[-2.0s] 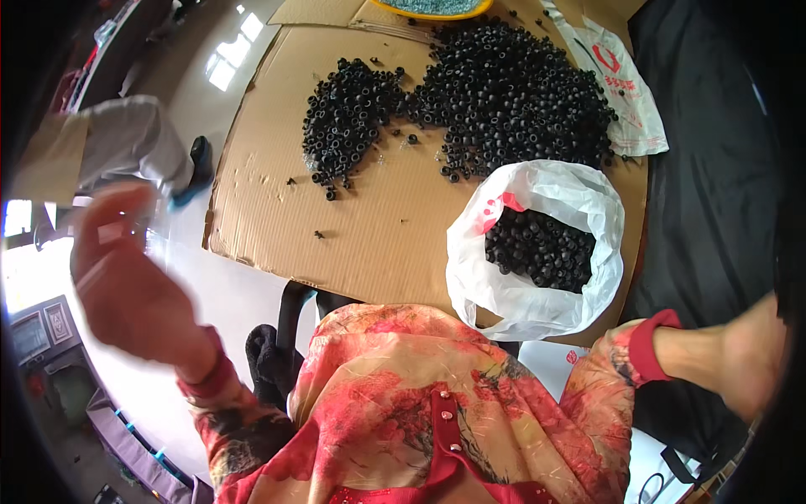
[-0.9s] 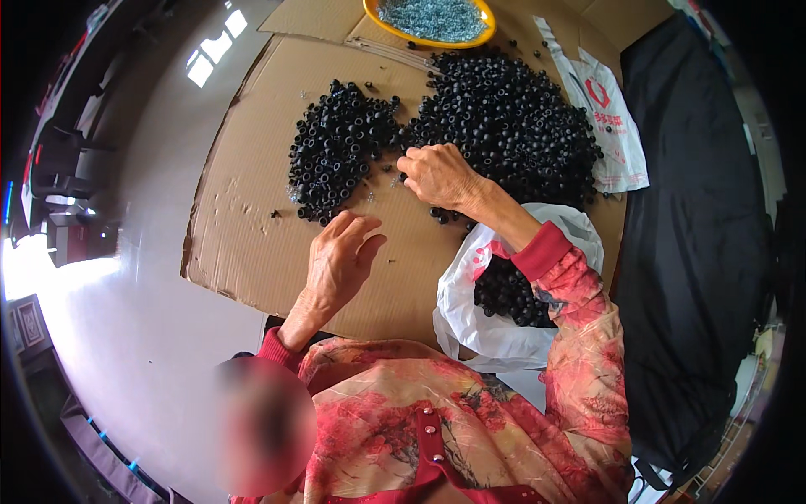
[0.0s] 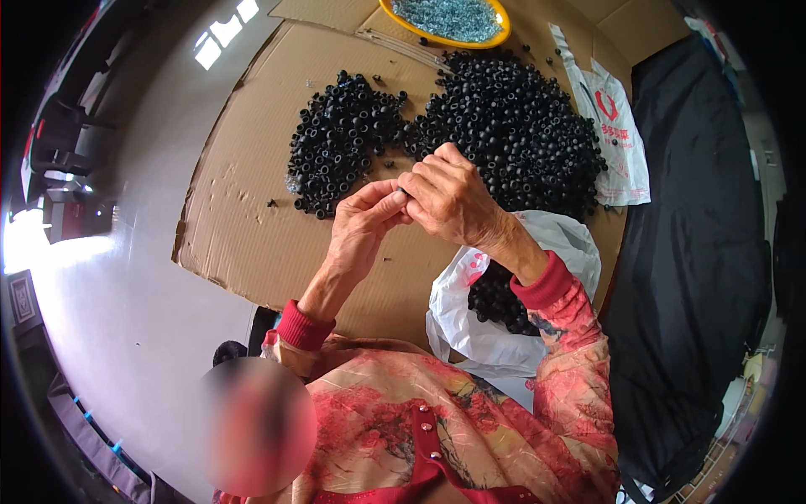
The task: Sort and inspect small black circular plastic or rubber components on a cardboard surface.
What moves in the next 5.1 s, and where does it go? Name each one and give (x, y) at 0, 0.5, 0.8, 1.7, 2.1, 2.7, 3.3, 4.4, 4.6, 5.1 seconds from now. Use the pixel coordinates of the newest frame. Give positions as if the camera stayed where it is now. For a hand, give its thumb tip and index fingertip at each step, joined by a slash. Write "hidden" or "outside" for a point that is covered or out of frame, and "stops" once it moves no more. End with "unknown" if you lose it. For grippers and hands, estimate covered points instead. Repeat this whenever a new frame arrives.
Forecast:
black round plastic cap: (402, 192) (418, 210) (423, 204) (389, 234) (365, 212) (420, 204) (428, 194) (414, 208) (392, 198) (390, 176)
left hand: (397, 193)/(405, 187) (406, 208)/(425, 200) (409, 198)/(430, 200) (378, 233)/(392, 235) (352, 214)/(372, 212) (408, 205)/(420, 199) (419, 197)/(433, 189) (403, 212)/(416, 211) (382, 199)/(397, 198) (374, 179)/(393, 177)
right hand: (410, 199)/(412, 187) (424, 219)/(416, 198) (434, 211)/(433, 194) (394, 189)/(392, 183) (388, 187)/(393, 184) (439, 209)/(445, 207) (435, 202)/(452, 198) (450, 200)/(449, 186) (445, 157)/(444, 154) (426, 158)/(428, 154)

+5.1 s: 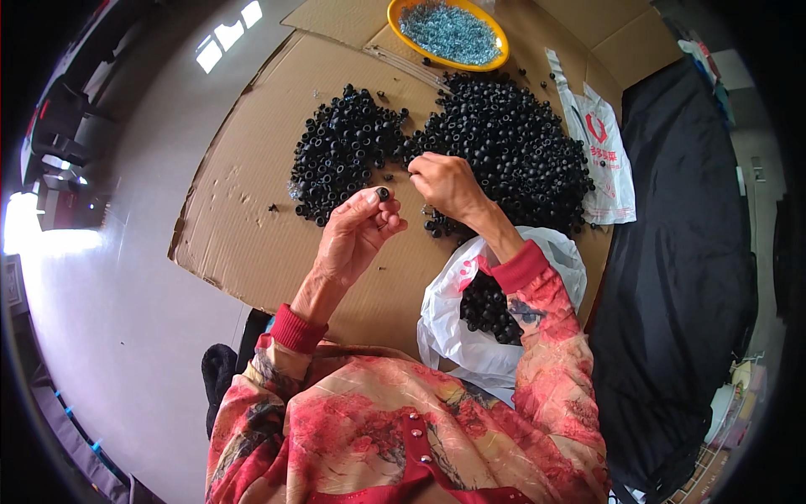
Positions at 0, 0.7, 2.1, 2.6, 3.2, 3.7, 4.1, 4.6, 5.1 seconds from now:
black round plastic cap: (383, 193) (445, 200) (478, 192) (483, 192) (487, 197) (497, 206) (491, 203) stops
left hand: (368, 195)/(386, 194) (432, 196)/(451, 193) (466, 192)/(484, 191) (467, 193)/(482, 188) (468, 191)/(487, 194) (479, 199)/(494, 201) (472, 195)/(487, 198) (466, 197)/(482, 193) (464, 196)/(479, 190)
right hand: (417, 176)/(419, 173) (467, 202)/(469, 189) (505, 196)/(506, 187) (502, 198)/(508, 188) (505, 201)/(513, 194) (512, 198)/(517, 194) (510, 199)/(509, 190) (506, 202)/(508, 192) (493, 217)/(507, 195)

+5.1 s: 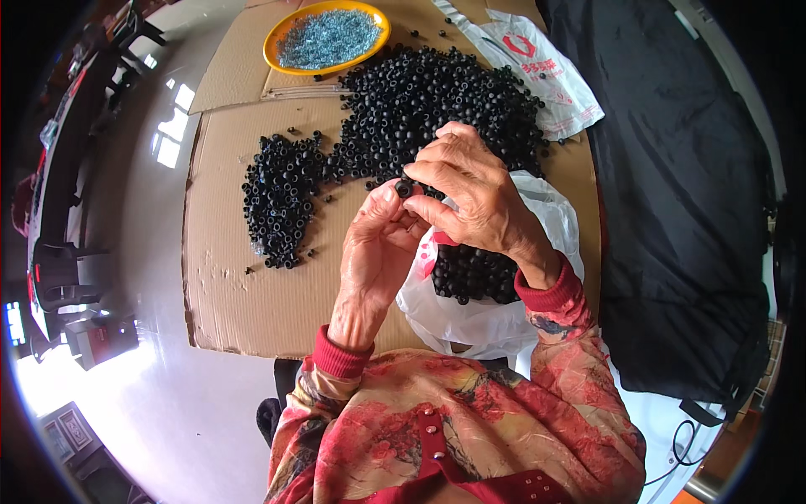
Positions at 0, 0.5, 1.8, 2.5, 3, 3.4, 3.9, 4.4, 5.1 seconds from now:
black round plastic cap: hidden hidden hidden (366, 193) (312, 217) (308, 207) (305, 195) (301, 183) (322, 206)
left hand: (382, 194)/(397, 179) (383, 191)/(403, 178) (349, 221)/(352, 218) (348, 202)/(363, 197) (362, 198)/(374, 194) (371, 227)/(377, 224) (332, 228)/(337, 225) (315, 216)/(325, 212) (317, 203)/(330, 193)
right hand: (416, 200)/(413, 174) (409, 195)/(410, 182) (381, 183)/(379, 182) (368, 202)/(358, 187) (372, 196)/(364, 187) (371, 178)/(366, 174) (312, 180)/(307, 171) (318, 185)/(314, 175) (344, 203)/(327, 189)

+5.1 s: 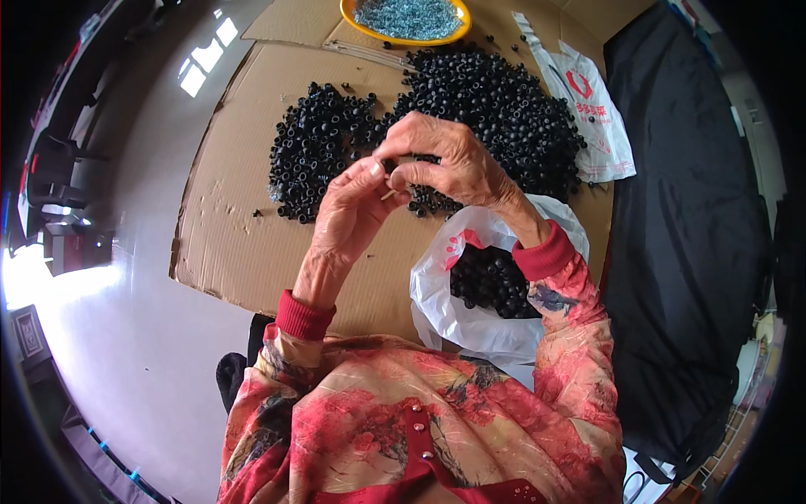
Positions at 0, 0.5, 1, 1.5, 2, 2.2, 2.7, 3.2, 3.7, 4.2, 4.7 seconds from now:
black round plastic cap: (388, 166) (361, 178) (382, 178) (398, 181) (354, 143) (345, 164) (363, 175) (364, 179) (390, 159) (420, 159) (430, 159)
small black plastic plug: hidden hidden hidden hidden hidden hidden hidden hidden (413, 152) (434, 158) (443, 158)
left hand: (371, 163)/(387, 158) (351, 178)/(364, 173) (373, 181)/(389, 172) (392, 184)/(405, 174) (347, 149)/(363, 137) (338, 168)/(353, 159) (355, 178)/(367, 170) (357, 183)/(370, 174) (378, 163)/(396, 155) (407, 164)/(424, 154) (420, 166)/(434, 157)
right hand: (401, 171)/(390, 153) (410, 189)/(413, 187) (415, 176)/(415, 170) (415, 181)/(424, 178) (418, 138)/(419, 129) (438, 150)/(435, 147) (426, 164)/(429, 157) (415, 186)/(417, 184) (421, 149)/(416, 146) (440, 155)/(434, 149) (446, 160)/(446, 150)

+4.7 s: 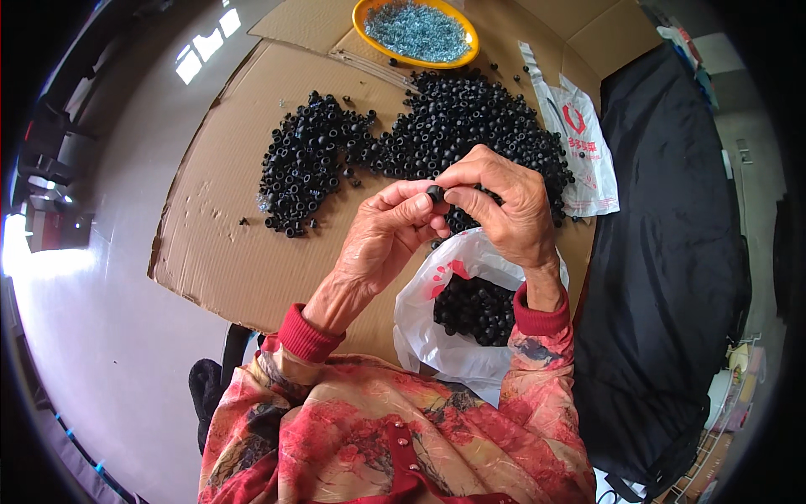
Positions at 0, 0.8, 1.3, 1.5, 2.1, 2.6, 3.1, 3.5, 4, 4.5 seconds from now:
black round plastic cap: (435, 194) (449, 202) (451, 203) (451, 204) (451, 198) (452, 198) (450, 188) (450, 193) (471, 203) hidden
small black plastic plug: (444, 191) (460, 195) (465, 196) (465, 195) (462, 194) hidden hidden hidden hidden hidden
left hand: (418, 196)/(432, 188) (424, 197)/(447, 196) (426, 198)/(449, 199) (427, 198)/(450, 200) (429, 195)/(446, 193) (430, 195)/(447, 191) (429, 186)/(443, 182) (431, 190)/(444, 187) (430, 204)/(443, 202) (369, 211)/(372, 213)
right hand: (446, 193)/(448, 184) (464, 197)/(468, 187) (470, 199)/(469, 185) (470, 200)/(469, 186) (471, 195)/(471, 184) (464, 200)/(468, 184) (455, 201)/(463, 174) (456, 202)/(462, 184) (477, 217)/(480, 201) (472, 238)/(477, 234)

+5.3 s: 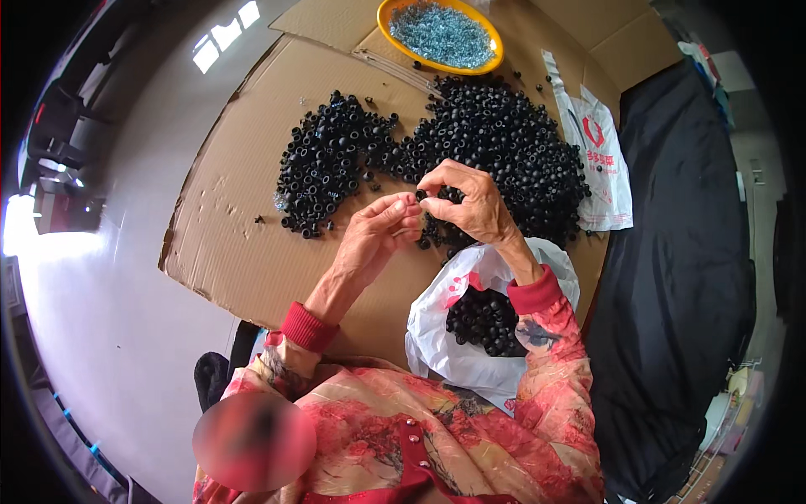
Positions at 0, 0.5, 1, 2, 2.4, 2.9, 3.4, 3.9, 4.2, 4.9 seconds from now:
black round plastic cap: (421, 195) (407, 221) (397, 231) (423, 262) (402, 188) (425, 190) (417, 159) (401, 179) (386, 182) (389, 182)
left hand: (402, 202)/(412, 201) (397, 220)/(408, 221) (385, 229)/(397, 229) (417, 263)/(424, 258) (387, 185)/(406, 179) (409, 190)/(425, 182) (407, 164)/(426, 158) (387, 178)/(399, 179) (375, 181)/(384, 183) (378, 180)/(388, 185)
right hand: (429, 204)/(428, 190) (432, 206)/(430, 190) (388, 183)/(384, 180) (344, 186)/(352, 183) (430, 178)/(422, 170) (440, 190)/(435, 181) (423, 165)/(426, 154) (432, 174)/(430, 169) (434, 215)/(430, 212) (434, 187)/(432, 186)

